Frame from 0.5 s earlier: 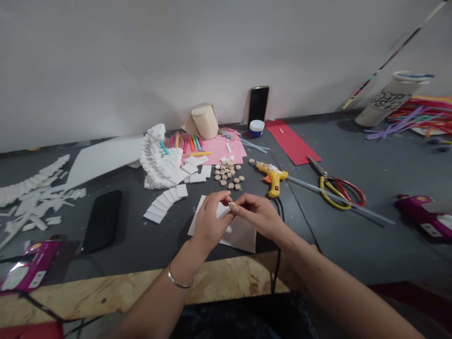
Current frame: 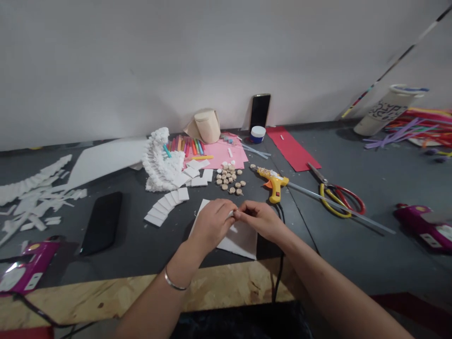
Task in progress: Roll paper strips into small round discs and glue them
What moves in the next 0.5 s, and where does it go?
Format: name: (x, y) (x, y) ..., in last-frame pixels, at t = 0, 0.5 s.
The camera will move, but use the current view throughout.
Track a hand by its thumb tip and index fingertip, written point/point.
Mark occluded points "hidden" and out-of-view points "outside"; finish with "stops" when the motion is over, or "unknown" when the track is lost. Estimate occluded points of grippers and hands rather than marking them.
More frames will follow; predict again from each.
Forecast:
small rolled paper disc: (236, 214) (236, 193)
left hand: (235, 214)/(237, 212) (225, 206)/(221, 218)
right hand: (235, 213)/(239, 219) (238, 194)/(245, 200)

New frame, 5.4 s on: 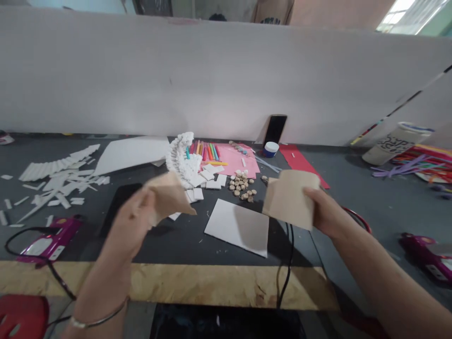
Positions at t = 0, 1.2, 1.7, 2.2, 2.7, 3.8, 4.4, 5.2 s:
beige paper roll: (294, 198) (226, 143) stops
stack of beige paper sheets: (168, 196) (238, 200) (225, 197) (222, 187) (222, 184) (216, 185) stops
red and yellow scissors: hidden (328, 191) (340, 211) (370, 186) (412, 151) (284, 188) (285, 191) (285, 194)
left hand: (147, 190)/(148, 182) (227, 184)/(224, 180) (219, 180)/(222, 180) (213, 171)/(213, 170) (209, 161)/(211, 162) (244, 192)/(239, 194) (240, 200)/(240, 196) (232, 202)/(237, 201)
right hand: (303, 188)/(295, 180) (307, 203)/(310, 210) (332, 204)/(334, 210) unknown

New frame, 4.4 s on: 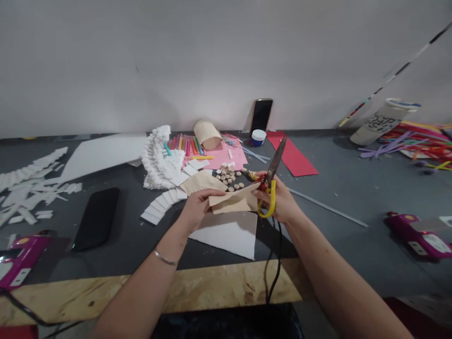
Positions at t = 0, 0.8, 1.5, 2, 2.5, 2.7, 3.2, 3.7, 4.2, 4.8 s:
red and yellow scissors: (269, 185) (268, 188) (266, 190) (257, 184) (242, 173) (242, 175) (261, 163) (253, 225) stops
folded beige paper strip: (234, 200) (235, 200) (227, 195) (220, 195) (217, 185) (220, 186) (220, 191) (194, 177) stops
left hand: (222, 199)/(223, 194) (215, 201)/(220, 199) (204, 181)/(204, 185) (229, 195)/(229, 190) (231, 207)/(222, 196) (221, 192)/(220, 198) (221, 188)/(222, 198) (188, 176)/(194, 171) (195, 176)/(200, 173) (192, 176)/(197, 173)
right hand: (251, 192)/(257, 177) (258, 181)/(256, 182) (244, 193)/(254, 184) (235, 192)/(245, 181) (222, 176)/(233, 164) (222, 179)/(232, 167) (243, 159)/(248, 157) (254, 209)/(234, 228) (249, 205)/(232, 228) (249, 204)/(231, 228)

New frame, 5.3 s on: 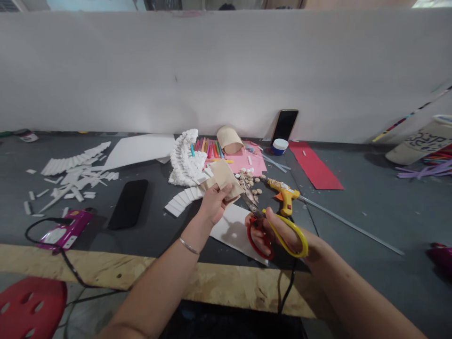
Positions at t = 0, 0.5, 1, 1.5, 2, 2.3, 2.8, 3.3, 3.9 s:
folded beige paper strip: (223, 177) (226, 181) (223, 181) (229, 185) (231, 186) (230, 185) (229, 185) (234, 190) (236, 190)
left hand: (233, 183)/(230, 180) (235, 186)/(232, 182) (234, 186)/(231, 182) (240, 190)/(237, 187) (242, 192)/(239, 187) (241, 191)/(238, 187) (232, 184)/(233, 182) (240, 191)/(238, 187) (245, 193)/(243, 189)

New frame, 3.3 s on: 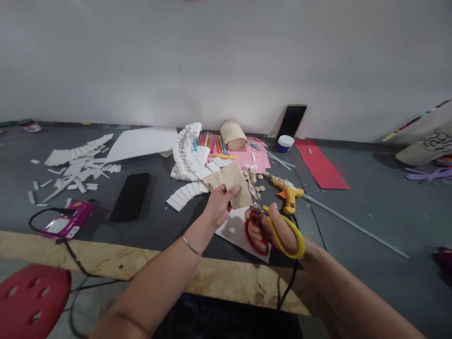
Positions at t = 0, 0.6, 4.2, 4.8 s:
red and yellow scissors: (268, 226) (272, 223) hidden (328, 186)
folded beige paper strip: (236, 186) (239, 186) (246, 196) (244, 197)
left hand: (243, 187)/(241, 183) (248, 189)/(245, 185) (254, 196)/(250, 192) (237, 184)/(229, 183)

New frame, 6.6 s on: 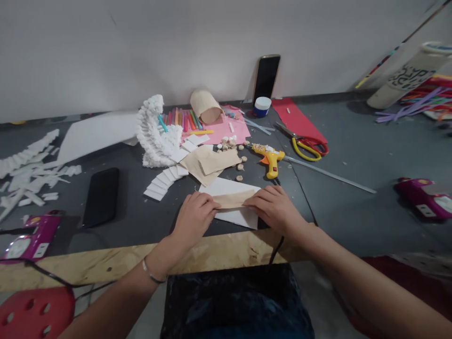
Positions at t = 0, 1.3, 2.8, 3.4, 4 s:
left hand: (216, 209)/(219, 208) (213, 202)/(210, 207) (261, 232)/(248, 202) (245, 230)/(245, 204) (229, 217)/(229, 207)
right hand: (251, 205)/(245, 206) (252, 196)/(255, 200) (253, 195)/(255, 187) (242, 235)/(239, 202) (258, 209)/(254, 198)

